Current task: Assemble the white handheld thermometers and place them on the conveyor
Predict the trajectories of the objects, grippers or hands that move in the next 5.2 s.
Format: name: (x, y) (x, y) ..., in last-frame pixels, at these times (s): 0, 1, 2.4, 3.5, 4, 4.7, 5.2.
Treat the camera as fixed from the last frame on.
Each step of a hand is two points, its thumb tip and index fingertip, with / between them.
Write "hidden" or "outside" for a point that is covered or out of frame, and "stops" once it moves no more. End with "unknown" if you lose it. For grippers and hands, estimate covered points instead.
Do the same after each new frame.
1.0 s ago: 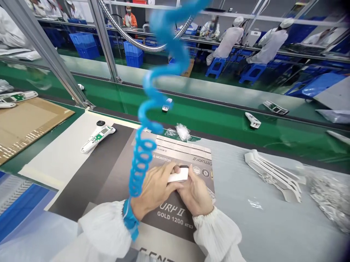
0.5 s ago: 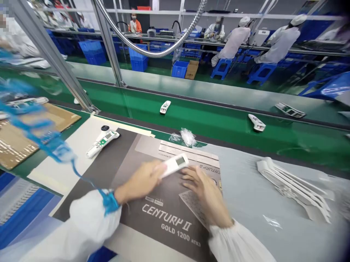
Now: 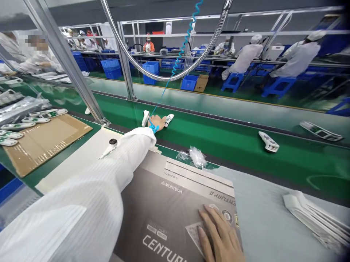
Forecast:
white thermometer body with green circuit board: (168, 120) (173, 183) (161, 179) (157, 174) (139, 162) (137, 169) (154, 210)
white thermometer body with green circuit board: (269, 142) (269, 142) (269, 142) (269, 142) (197, 127) (119, 163) (129, 162)
left hand: (166, 121)/(161, 119) (175, 189)/(181, 175) (168, 187)/(172, 177) (163, 180)/(165, 170) (149, 170)/(150, 164) (150, 174)/(152, 168) (167, 212)/(174, 206)
right hand: (202, 235)/(199, 211) (192, 198)/(187, 205) (174, 173)/(172, 174) (173, 171)/(170, 178) (201, 133)/(204, 130) (142, 164)/(138, 160) (176, 189)/(174, 197)

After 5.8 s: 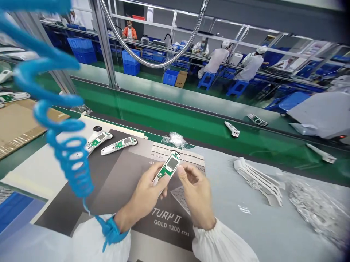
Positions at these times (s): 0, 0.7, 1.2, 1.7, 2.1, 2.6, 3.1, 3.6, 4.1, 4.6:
white thermometer body with green circuit board: (167, 169) (169, 160) (154, 159) (162, 163) (160, 168) (162, 171) (171, 167) (165, 158) (134, 156) (141, 163)
left hand: (171, 175)/(171, 164) (164, 171)/(166, 160) (158, 162)/(161, 159) (161, 170)/(164, 159) (164, 172)/(167, 174) (166, 174)/(169, 175) (161, 183)/(166, 168) (153, 170)/(158, 159) (142, 159)/(140, 160) (146, 164)/(146, 167)
right hand: (179, 167)/(176, 168) (171, 160)/(168, 165) (164, 151)/(164, 151) (171, 157)/(170, 163) (174, 161)/(173, 162) (175, 168)/(172, 167) unknown

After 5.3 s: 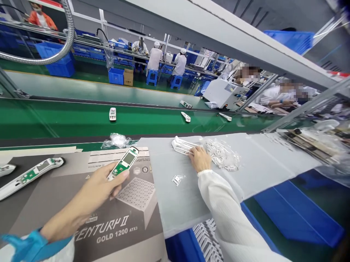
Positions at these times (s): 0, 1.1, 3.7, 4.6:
white thermometer body with green circuit board: (124, 164) (153, 175) hidden (138, 175)
left hand: (132, 172)/(126, 179) (153, 188)/(150, 178) unknown
right hand: (189, 154)/(190, 153) (159, 180)/(161, 178) (165, 178)/(168, 179) (172, 176)/(177, 157)

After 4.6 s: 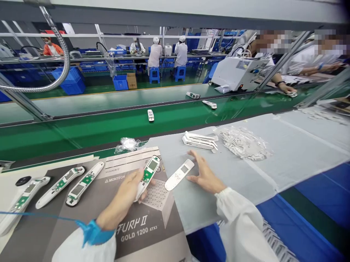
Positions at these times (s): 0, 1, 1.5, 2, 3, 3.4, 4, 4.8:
white thermometer body with green circuit board: (148, 176) (163, 180) (100, 176) (70, 134) outside stops
white thermometer body with green circuit board: (150, 115) (150, 115) (150, 115) (150, 115) (98, 186) (79, 184) (86, 181) (73, 183)
white thermometer front cover: (179, 175) (169, 182) (124, 176) (73, 134) outside stops
left hand: (147, 166)/(155, 176) (169, 188)/(167, 178) (139, 176)/(140, 164) (81, 140)/(79, 134) (113, 188)/(116, 193) (105, 179)/(108, 186) (106, 179)/(110, 183) (97, 179)/(102, 184)
right hand: (186, 173)/(189, 153) (177, 155)/(170, 167) unknown

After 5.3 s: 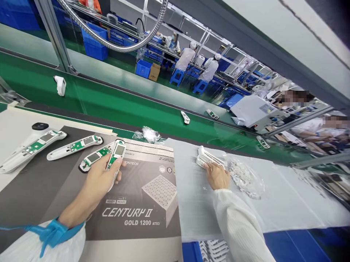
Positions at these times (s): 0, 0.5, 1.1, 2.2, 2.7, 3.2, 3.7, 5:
white thermometer body with green circuit board: (115, 156) (124, 166) (151, 174) (155, 178) (112, 103) (90, 92) stops
white thermometer body with green circuit board: (185, 117) (185, 117) (185, 117) (185, 117) (185, 117) (134, 91) (139, 158) hidden
white thermometer front cover: (207, 162) (200, 167) (153, 181) (157, 182) (111, 103) (90, 92) stops
left hand: (126, 158)/(124, 164) (128, 160)/(132, 168) (149, 180)/(152, 170) (155, 183)/(156, 172) (114, 112)/(112, 109) (114, 126)/(116, 121) (140, 162)/(142, 160) unknown
right hand: (206, 164)/(204, 167) (200, 160)/(201, 163) (158, 175)/(153, 166) (162, 170)/(151, 170) (167, 125)/(168, 126) (144, 111)/(145, 107) (154, 152)/(150, 150) (216, 168)/(219, 170)

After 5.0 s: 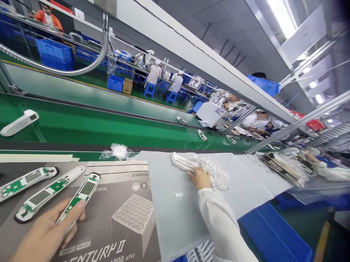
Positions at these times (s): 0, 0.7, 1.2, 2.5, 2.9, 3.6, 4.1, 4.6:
white thermometer body with green circuit board: hidden (104, 192) (78, 191) (88, 194) (89, 193) (89, 193) (91, 194) (128, 175)
white thermometer front cover: (184, 166) (124, 205) (116, 211) (137, 229) (137, 229) (137, 229) (132, 217) (128, 217)
small white plastic button piece: hidden (178, 178) (178, 178) (172, 184) (168, 183) (135, 228) hidden hidden
right hand: (189, 171)/(191, 173) (135, 204)/(131, 201) (130, 211)/(130, 196) (180, 186)/(177, 188) (168, 182)/(169, 182) (136, 231)/(132, 226) (137, 219)/(127, 213) (131, 212)/(125, 207)

